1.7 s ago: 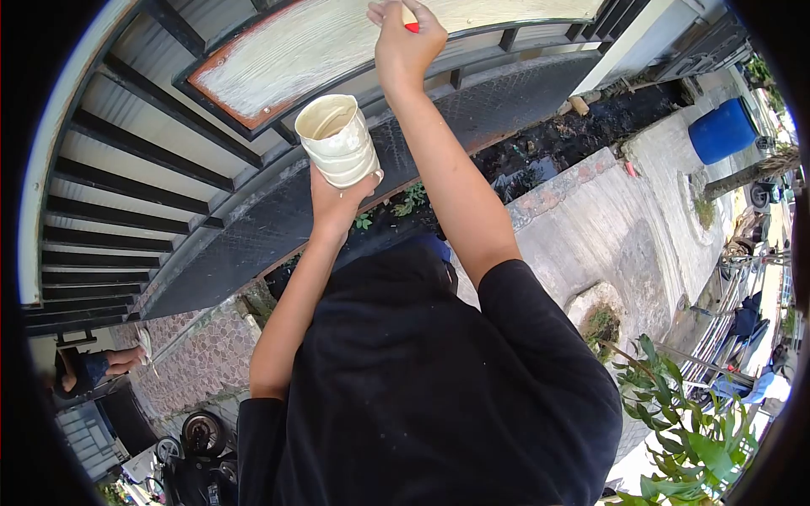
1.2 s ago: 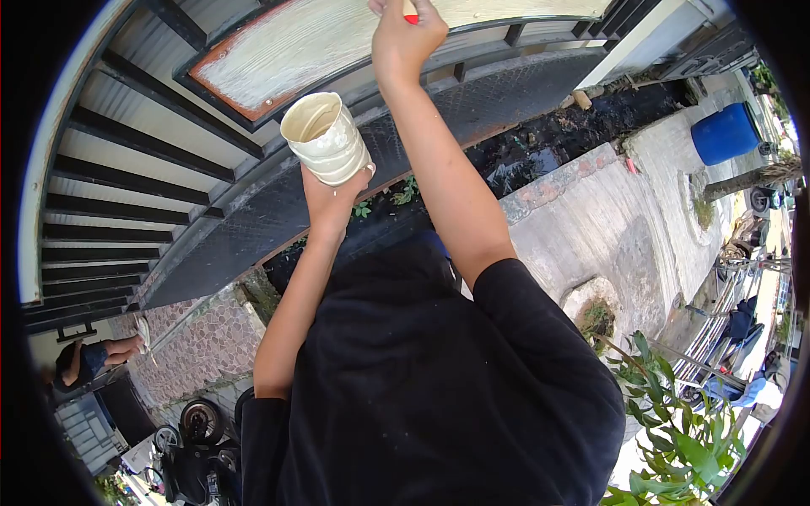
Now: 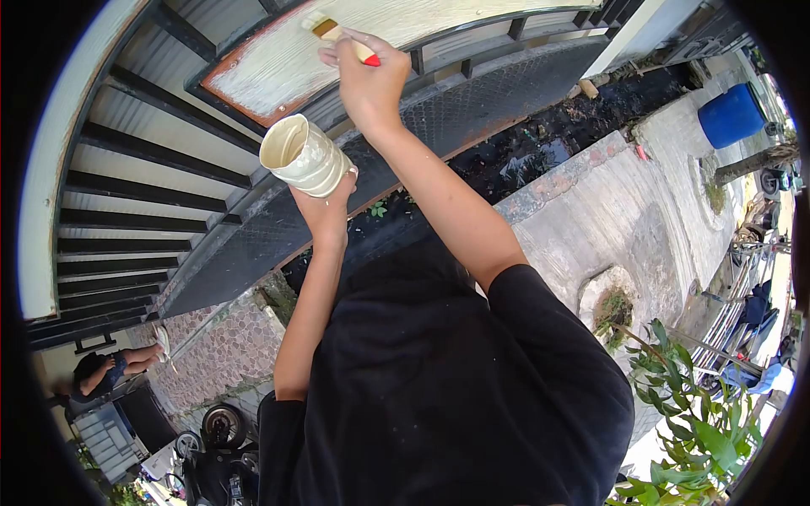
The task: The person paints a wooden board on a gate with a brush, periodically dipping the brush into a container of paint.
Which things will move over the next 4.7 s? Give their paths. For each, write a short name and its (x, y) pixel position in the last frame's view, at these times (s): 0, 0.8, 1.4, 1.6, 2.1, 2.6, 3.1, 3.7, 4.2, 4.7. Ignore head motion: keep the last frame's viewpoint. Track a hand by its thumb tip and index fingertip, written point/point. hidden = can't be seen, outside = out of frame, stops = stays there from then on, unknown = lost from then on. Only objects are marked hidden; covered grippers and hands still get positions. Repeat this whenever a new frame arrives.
cream plastic paint container: (305, 157) (323, 143) (326, 138) (321, 136) (311, 144) (320, 143) (328, 141) (323, 145) (334, 141) (330, 147)
paintbrush with red-tipped handle: (342, 39) outside outside (361, 25) (367, 24) outside outside outside outside outside
left hand: (354, 168)/(314, 154) (374, 157)/(329, 138) (374, 150)/(333, 133) (373, 146)/(325, 131) (362, 151)/(317, 137) (368, 153)/(323, 138) (375, 151)/(332, 136) (367, 153)/(326, 139) (380, 152)/(336, 137) (379, 156)/(330, 144)
right hand: (344, 37)/(342, 33) outside outside (374, 22)/(371, 15) (367, 27)/(365, 18) outside outside outside outside outside

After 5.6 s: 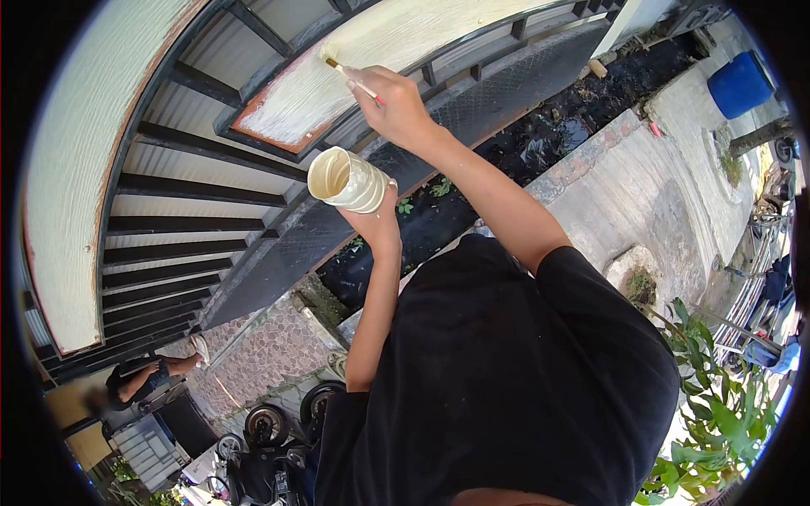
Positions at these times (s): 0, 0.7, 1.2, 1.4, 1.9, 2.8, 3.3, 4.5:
cream plastic paint container: (347, 181) (329, 199) (315, 211) (314, 214) (315, 214) (312, 221) (313, 220) (335, 197)
paintbrush with red-tipped handle: (351, 78) (349, 80) (326, 89) (384, 60) (359, 69) (330, 80) (294, 121) (366, 60)
left hand: (389, 182)/(345, 178) (369, 194)/(327, 194) (357, 207)/(314, 206) (356, 211)/(313, 210) (357, 213)/(311, 212) (348, 219)/(306, 218) (351, 218)/(312, 219) (378, 194)/(334, 195)
right hand: (357, 86)/(352, 69) (349, 88)/(348, 73) (332, 86)/(329, 76) (374, 60)/(368, 51) (348, 72)/(348, 60) (329, 87)/(328, 75) (300, 120)/(296, 105) (365, 69)/(360, 53)

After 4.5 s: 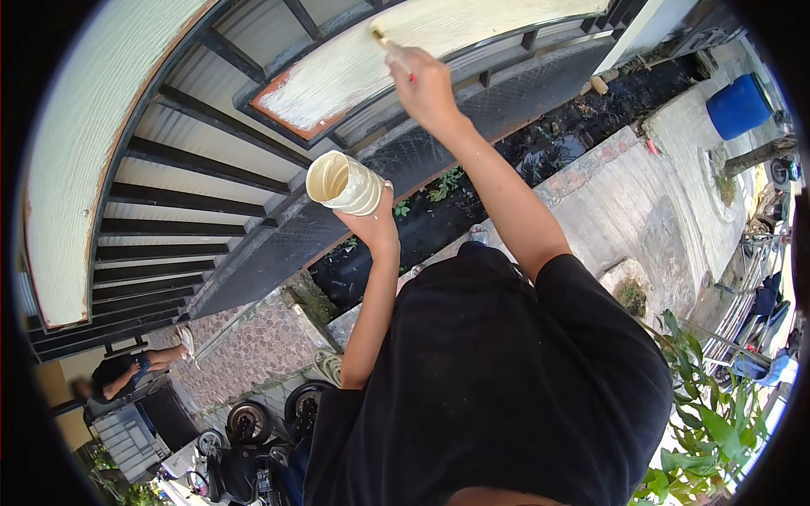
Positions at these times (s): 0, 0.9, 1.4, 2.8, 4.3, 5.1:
cream plastic paint container: (344, 183) (374, 163) (361, 171) (322, 203) (336, 192) (330, 201)
paintbrush with red-tipped handle: (392, 52) (452, 38) (382, 65) (434, 33) (342, 84) (295, 101)
left hand: (387, 184)/(343, 182) (418, 164)/(367, 162) (404, 168)/(355, 172) (358, 204)/(318, 209) (373, 195)/(332, 200) (367, 202)/(327, 208)
right hand: (391, 60)/(387, 45) (451, 46)/(450, 30) (389, 74)/(382, 61) (431, 37)/(436, 24) (341, 83)/(339, 75) (291, 104)/(292, 98)

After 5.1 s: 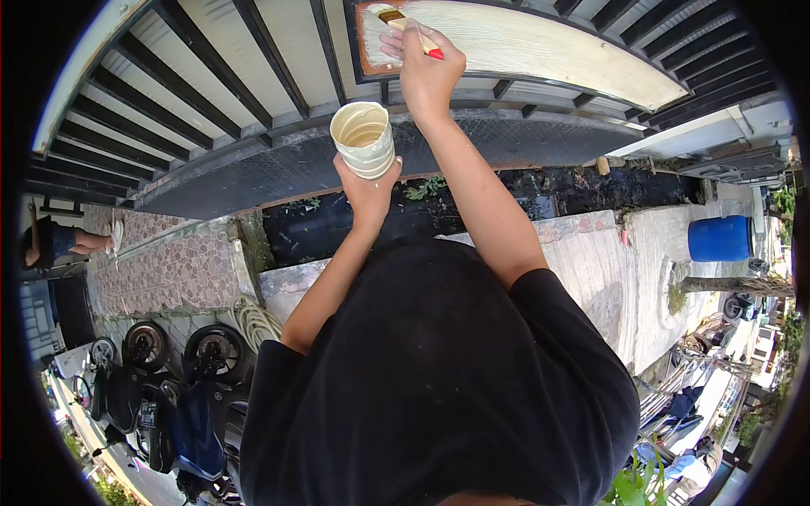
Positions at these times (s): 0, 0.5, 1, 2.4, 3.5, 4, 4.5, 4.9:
cream plastic paint container: (363, 139) (360, 139) (361, 140) (359, 138) (411, 139) (439, 137) (428, 139) (434, 159)
paintbrush with red-tipped handle: (406, 29) (432, 39) (454, 37) (420, 47) (597, 82) (586, 77) (498, 69) (545, 81)
left hand: (400, 158)/(354, 145) (397, 158)/(352, 144) (398, 158)/(355, 145) (397, 154)/(352, 143) (444, 162)/(402, 138) (472, 157)/(429, 131) (463, 148)/(421, 131) (467, 166)/(435, 148)
right hand: (405, 28)/(402, 26) (435, 37)/(428, 32) (458, 36)/(452, 29) (419, 56)/(419, 42) (595, 85)/(598, 77) (587, 80)/(589, 72) (506, 80)/(508, 65) (539, 87)/(543, 77)

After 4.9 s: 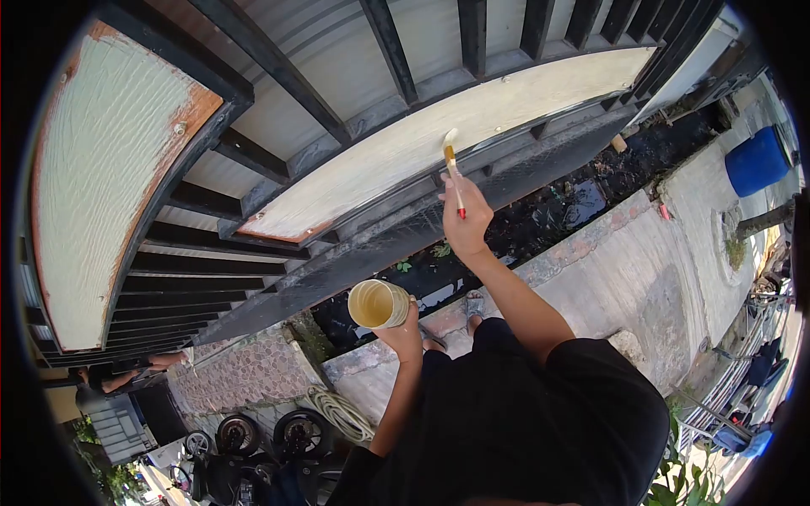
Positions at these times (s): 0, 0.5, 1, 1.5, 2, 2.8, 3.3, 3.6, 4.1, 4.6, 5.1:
cream plastic paint container: (378, 305) (388, 311) (397, 353) (391, 409) (387, 418) (372, 419) (384, 417) (385, 421) (389, 430) (387, 435) (389, 418)
paintbrush with red-tipped handle: (454, 173) (483, 193) (440, 388) (393, 469) (371, 475) (356, 495) (365, 484) (365, 483) (368, 472) stops
left hand: (413, 298)/(378, 292) (423, 314)/(384, 303) (417, 374)/(376, 349) (412, 417)/(362, 401) (407, 423)/(359, 409) (394, 433)/(348, 414) (405, 426)/(355, 409) (406, 426)/(353, 415) (405, 426)/(355, 418) (403, 430)/(353, 421) (412, 429)/(360, 410)
right hand: (450, 185)/(450, 170) (486, 195)/(484, 184) (458, 391)/(450, 377) (388, 469)/(395, 463) (369, 479)/(374, 470) (356, 499)/(357, 490) (370, 490)/(373, 482) (369, 488)/(372, 480) (378, 476)/(378, 472) stops

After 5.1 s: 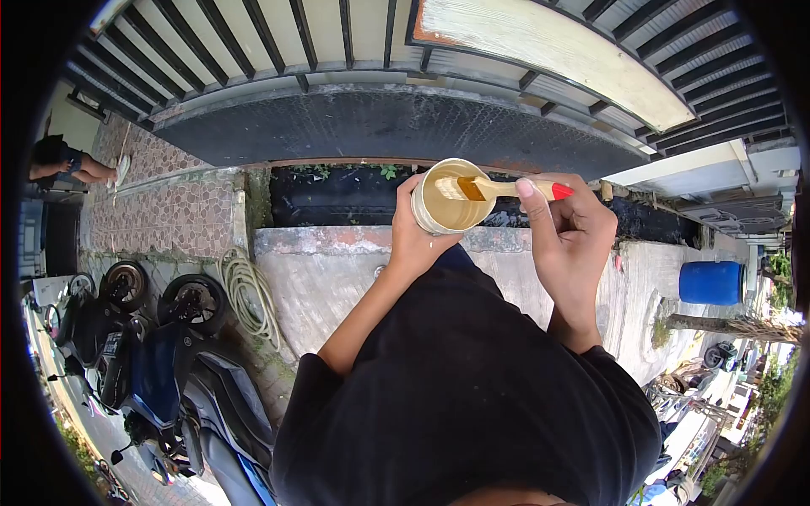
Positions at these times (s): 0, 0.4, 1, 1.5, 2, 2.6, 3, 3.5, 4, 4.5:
cream plastic paint container: (452, 197) (455, 197) (452, 209) (433, 228) (435, 225) (436, 205) (442, 178) (441, 126) (427, 128) hidden
paintbrush with red-tipped handle: (499, 190) (475, 203) (483, 216) (479, 231) (485, 224) (500, 203) (503, 165) (511, 71) (475, 15) (456, 8)
left hand: (465, 227)/(423, 175) (466, 236)/(431, 179) (468, 235)/(427, 182) (462, 236)/(419, 185) (462, 233)/(421, 182) (460, 226)/(411, 181) (455, 207)/(418, 162) (461, 153)/(421, 118) (456, 148)/(416, 123) unknown
right hand: (518, 189)/(525, 185) (494, 225)/(491, 203) (499, 219)/(507, 207) (498, 220)/(496, 223) (510, 211)/(506, 217) (538, 178)/(528, 183) (541, 152)/(524, 162) (537, 85)/(518, 74) (479, 22)/(478, 11) (452, 16)/(455, 4)

